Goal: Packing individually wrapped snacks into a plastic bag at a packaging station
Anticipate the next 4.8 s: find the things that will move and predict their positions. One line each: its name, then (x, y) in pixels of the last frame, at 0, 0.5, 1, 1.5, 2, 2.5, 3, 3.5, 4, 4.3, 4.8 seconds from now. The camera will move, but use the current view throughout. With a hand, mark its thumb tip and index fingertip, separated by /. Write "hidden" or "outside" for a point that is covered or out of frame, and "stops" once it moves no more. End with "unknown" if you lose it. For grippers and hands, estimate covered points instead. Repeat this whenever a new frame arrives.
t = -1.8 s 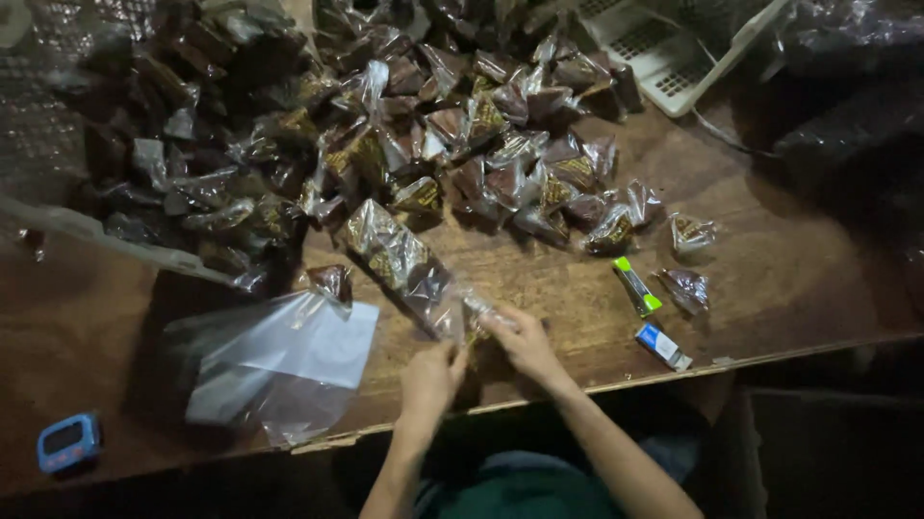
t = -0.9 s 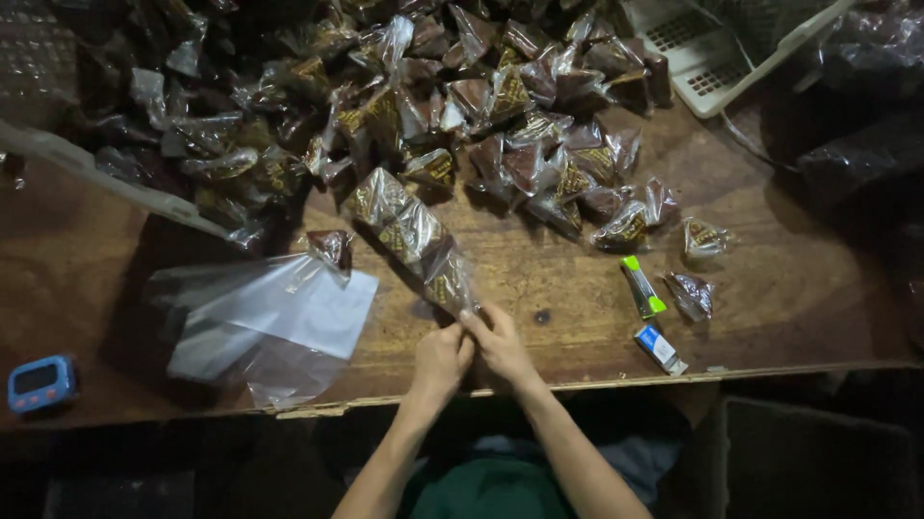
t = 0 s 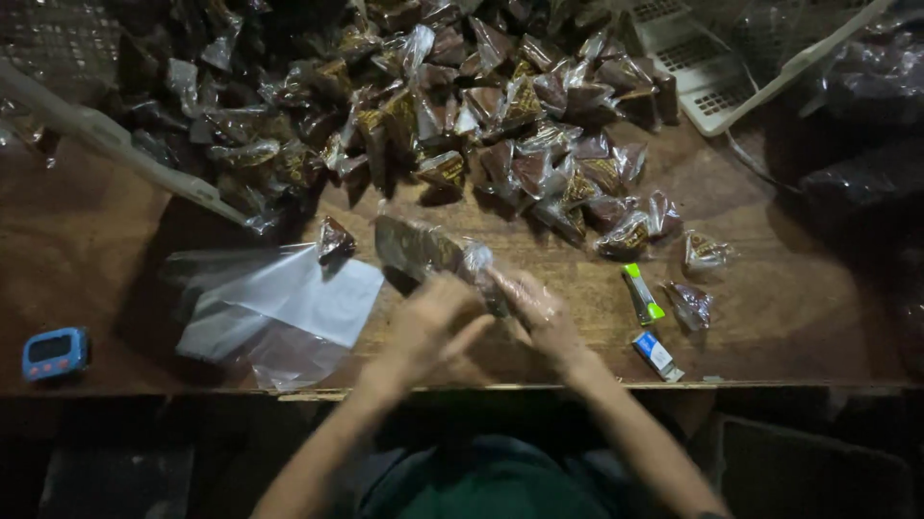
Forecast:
clear plastic bag filled with snacks: (440, 262) (538, 319) (550, 296) (549, 234) (511, 262) (508, 270) (512, 269) (518, 262) (514, 277) (527, 277) (539, 283)
green and black stapler: (642, 293) (642, 293) (642, 293) (642, 293) (642, 293) (642, 293) (642, 293) (642, 293) (629, 287) (590, 257) (544, 343)
left hand: (493, 327)/(488, 306) (545, 349)/(550, 307) (549, 319)/(546, 275) (554, 228)/(544, 217) (493, 321)/(494, 333) (501, 358)/(496, 323) (501, 335)/(494, 328) (503, 314)/(499, 311) (511, 288)/(508, 291) (541, 302)/(535, 298) (536, 266)/(531, 266)
right hand: (507, 303)/(495, 271) (634, 319)/(617, 257) (595, 282)/(600, 295) (530, 170)/(570, 148) (505, 321)/(504, 304) (498, 341)/(505, 315) (512, 343)/(508, 332) (591, 308)/(589, 279) (616, 284)/(628, 271) (658, 245)/(662, 241) (578, 258)/(565, 252)

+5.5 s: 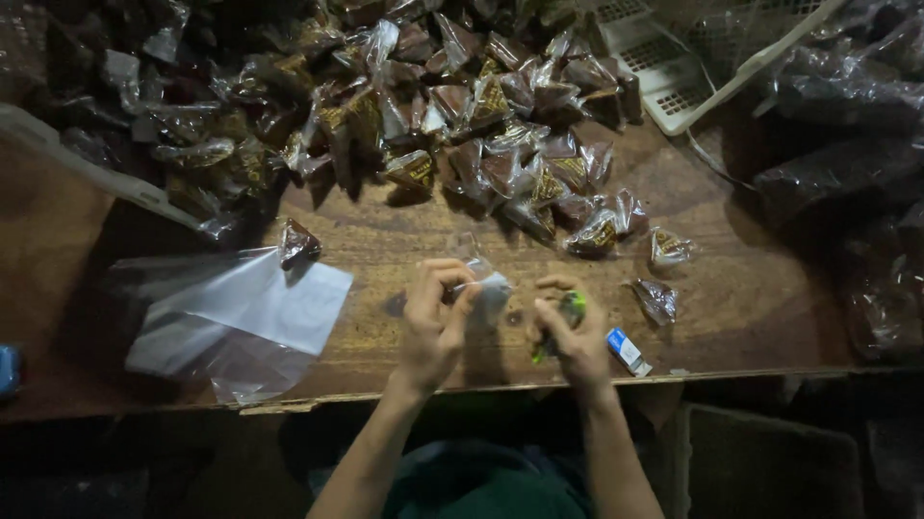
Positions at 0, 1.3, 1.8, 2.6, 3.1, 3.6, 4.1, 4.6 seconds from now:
clear plastic bag filled with snacks: (481, 283) (506, 281) (504, 280) (405, 272) (506, 336) outside hidden hidden
green and black stapler: (559, 323) (612, 308) (617, 315) (582, 301) (640, 301) stops
left hand: (477, 286)/(472, 285) (547, 322)/(543, 314) (557, 320)/(551, 311) (406, 281)/(326, 260) (518, 319)/(480, 244) (478, 332)/(472, 300) (381, 136)/(360, 95) (467, 102)/(446, 76)
right hand: (529, 310)/(534, 285) (634, 277)/(592, 295) (634, 286)/(600, 299) (534, 306)/(544, 286) (503, 391)/(502, 338) outside (675, 238)/(682, 201) (554, 122)/(568, 99)

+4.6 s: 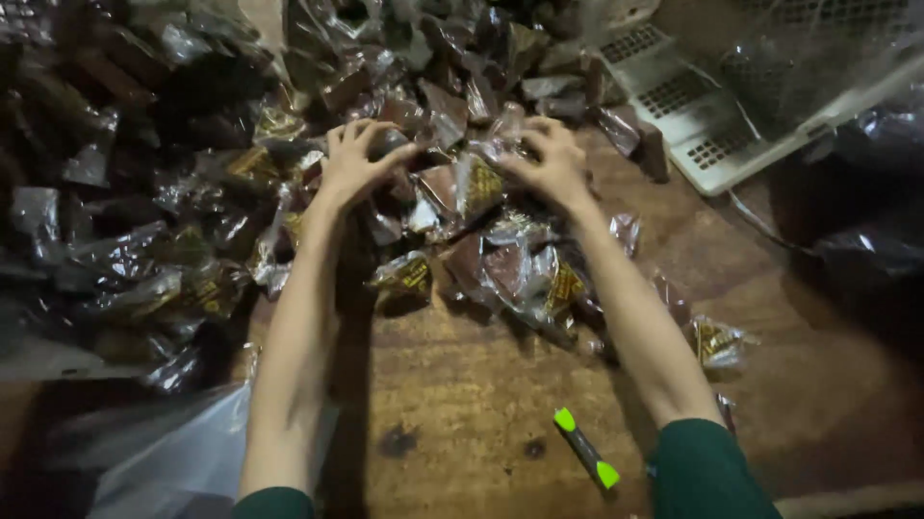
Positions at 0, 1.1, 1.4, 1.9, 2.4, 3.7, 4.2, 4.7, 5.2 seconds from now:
clear plastic bag: hidden hidden hidden hidden (236, 367) (236, 370) (241, 374) (261, 253) (325, 315)
wrapped triangular brown snack: (267, 312) (267, 312) (267, 312) (267, 312) (267, 312) (445, 329) (447, 317) (455, 308) (457, 313)
wrapped triangular brown snack: hidden (466, 258) (460, 249) (462, 245) (435, 275) (457, 320) (460, 308) (465, 293) (464, 298)
left hand: (415, 151)/(394, 129) (422, 213)/(422, 177) (426, 203)/(415, 179) (419, 241)/(423, 210) (396, 268)/(389, 237) (306, 403)/(301, 396) (253, 363)/(244, 361) (348, 241)/(344, 240) (412, 330)/(400, 332)
right hand: (502, 158)/(512, 136) (445, 288)/(457, 252) (445, 266)/(450, 249) (465, 253)/(457, 236) (438, 286)/(425, 266) (443, 335)/(437, 303) (447, 321)/(442, 294) (453, 312)/(445, 292) (453, 321)/(452, 300)

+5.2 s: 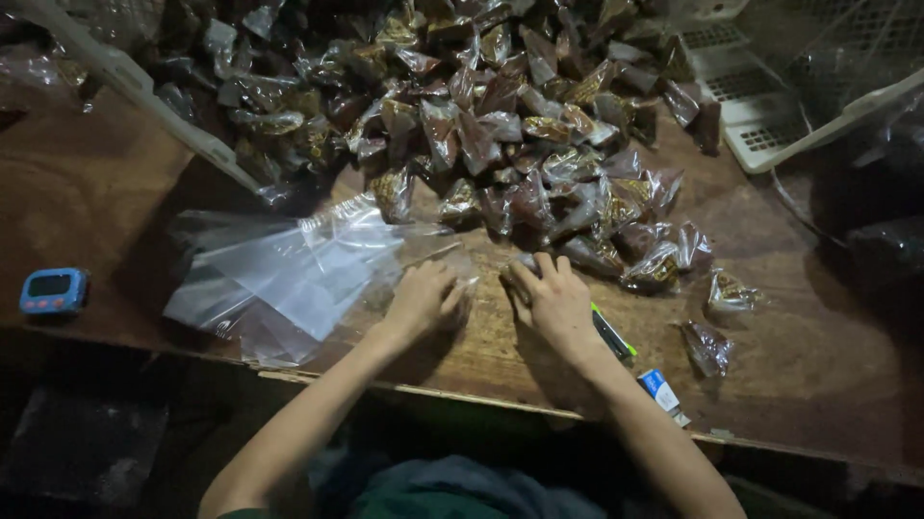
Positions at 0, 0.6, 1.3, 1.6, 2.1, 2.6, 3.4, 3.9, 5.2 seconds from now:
clear plastic bag: (390, 245) (421, 266) (416, 266) (418, 265) (420, 266) (419, 267) (450, 280) stops
wrapped triangular brown snack: (520, 281) (478, 316) (467, 306) (462, 302) (446, 294) (433, 283) (441, 280) (449, 285) (449, 285)
wrapped triangular brown snack: (528, 270) hidden hidden (478, 305) (464, 305) hidden hidden hidden hidden
left hand: (467, 286)/(455, 285) (458, 316)/(465, 294) (457, 324)/(447, 317) (459, 340)/(447, 345) (483, 364)/(472, 370) (443, 287)/(437, 253) (444, 277)/(439, 259) (473, 176)/(485, 132) (552, 265)/(558, 222)
right hand: (510, 289)/(516, 268) (463, 349)/(453, 321) (455, 343)/(457, 320) (472, 305)/(473, 294) (456, 309)/(468, 296) (447, 307)/(448, 294) (484, 354)/(488, 310) (542, 332)/(549, 314) (555, 284)/(572, 254)

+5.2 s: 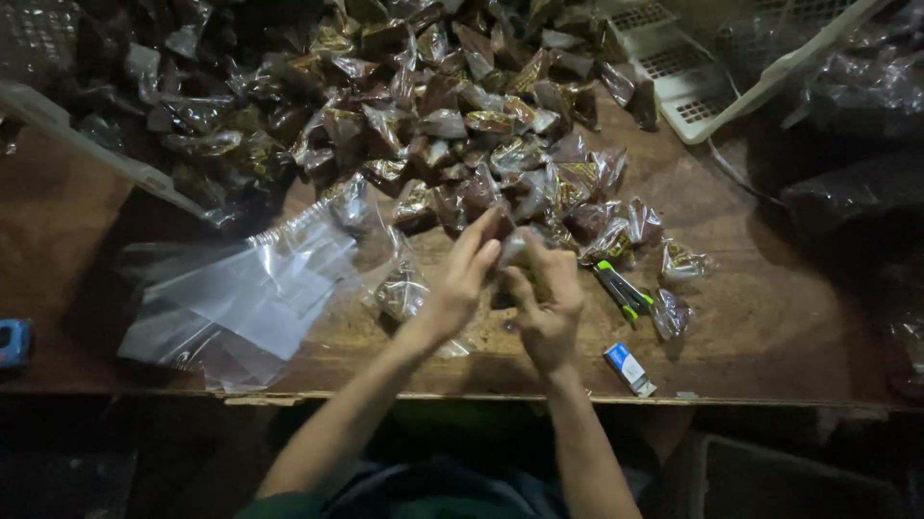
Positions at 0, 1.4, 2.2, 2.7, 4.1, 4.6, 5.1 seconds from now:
clear plastic bag: (397, 281) (392, 274) (426, 249) (371, 260) stops
pair of wrapped triangular snacks: (508, 242) (436, 309) (421, 296) (374, 286) hidden (376, 283) (376, 283)
wrapped triangular brown snack: hidden hidden hidden hidden (469, 222) (478, 298) (465, 306)
left hand: (503, 251)/(506, 209) (453, 352)/(431, 262) (409, 311)/(422, 291) (408, 355)/(406, 341) (473, 251)/(468, 205) (473, 326)/(485, 271) (487, 325)/(485, 316)
right hand: (510, 270)/(522, 239) (442, 314)/(444, 291) (435, 323)/(410, 254) (388, 283)/(374, 249) (529, 276)/(532, 278) (529, 299)/(515, 275) (494, 315)/(519, 291)

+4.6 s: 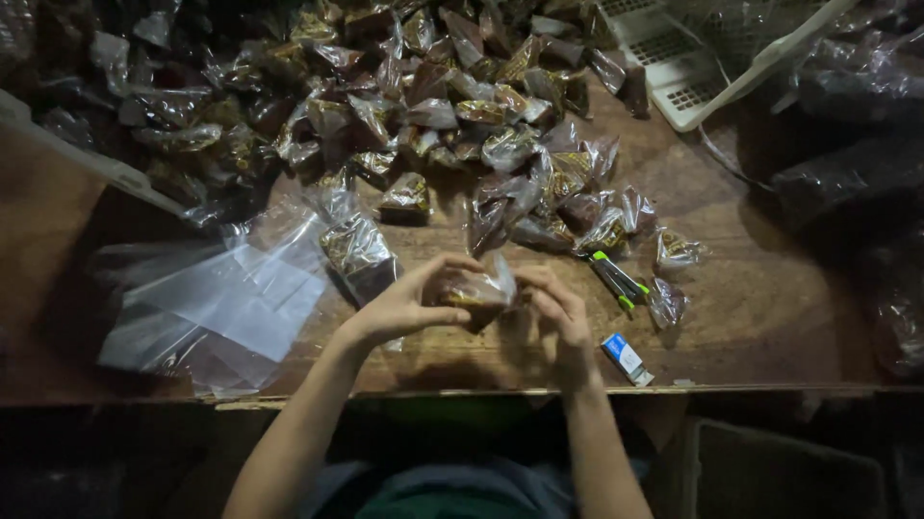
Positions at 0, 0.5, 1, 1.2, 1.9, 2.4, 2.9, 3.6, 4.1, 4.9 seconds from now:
green and black stapler: (619, 280) (619, 280) (619, 280) (619, 280) (619, 280) (612, 277) (534, 285) (554, 308) (638, 280) (639, 274)
wrapped triangular brown snack: (476, 291) (463, 300) (459, 302) (456, 304) (455, 302) (464, 302) (476, 311) (471, 295) (467, 283) (465, 282)
wrapped triangular brown snack: hidden hidden hidden hidden hidden hidden (446, 298) (446, 298) (476, 291) (518, 280)
left hand: (472, 321)/(483, 264) (486, 319)/(483, 309) (478, 334)/(472, 314) (480, 337)/(475, 332) (485, 344)/(483, 333) (484, 316)/(481, 313) (495, 317)/(493, 314) (518, 318)/(515, 316) (450, 282)/(456, 280) (464, 282)/(464, 256)
right hand: (528, 292)/(513, 267) (492, 309)/(517, 283) (480, 336)/(484, 324) (485, 327)/(485, 326) (495, 344)/(490, 334) (604, 293)/(619, 268) (533, 264)/(536, 268) (570, 260)/(543, 297) (583, 289)/(606, 248) (512, 302)/(525, 279)

